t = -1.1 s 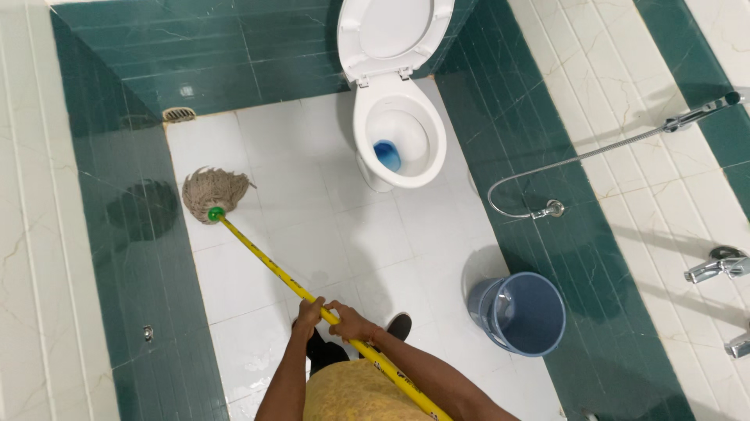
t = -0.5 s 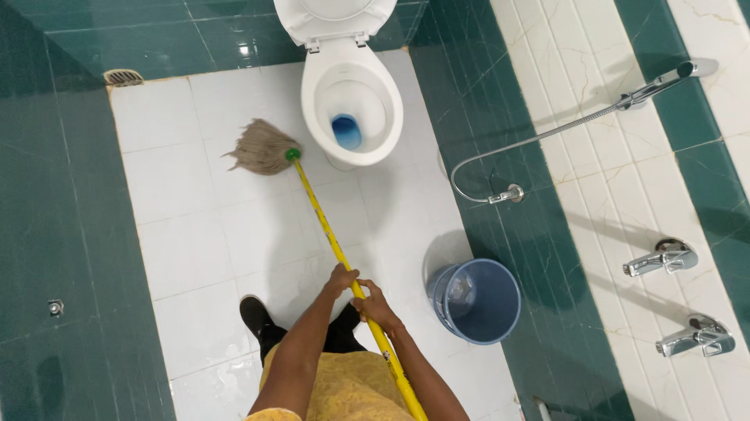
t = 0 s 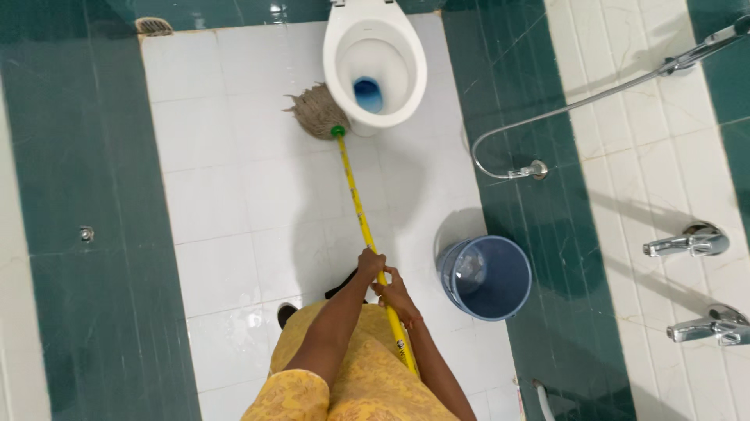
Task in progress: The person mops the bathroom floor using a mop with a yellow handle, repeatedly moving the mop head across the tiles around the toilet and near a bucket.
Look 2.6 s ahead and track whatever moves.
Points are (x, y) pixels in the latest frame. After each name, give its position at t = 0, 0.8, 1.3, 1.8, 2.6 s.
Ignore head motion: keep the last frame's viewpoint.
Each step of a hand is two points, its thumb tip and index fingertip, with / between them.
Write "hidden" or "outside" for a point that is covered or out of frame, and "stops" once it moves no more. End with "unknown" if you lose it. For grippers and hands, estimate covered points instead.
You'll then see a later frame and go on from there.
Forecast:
yellow-handled string mop: (357, 208) (230, 287) (220, 318) (273, 303) (465, 280)
left hand: (384, 254)/(373, 255) (287, 298)/(283, 299) (282, 325)/(283, 329) (328, 320)/(327, 325) (480, 321)/(464, 312)
right hand: (373, 288)/(380, 273) (279, 341)/(283, 324) (278, 379)/(275, 352) (330, 374)/(327, 342) (476, 358)/(477, 336)

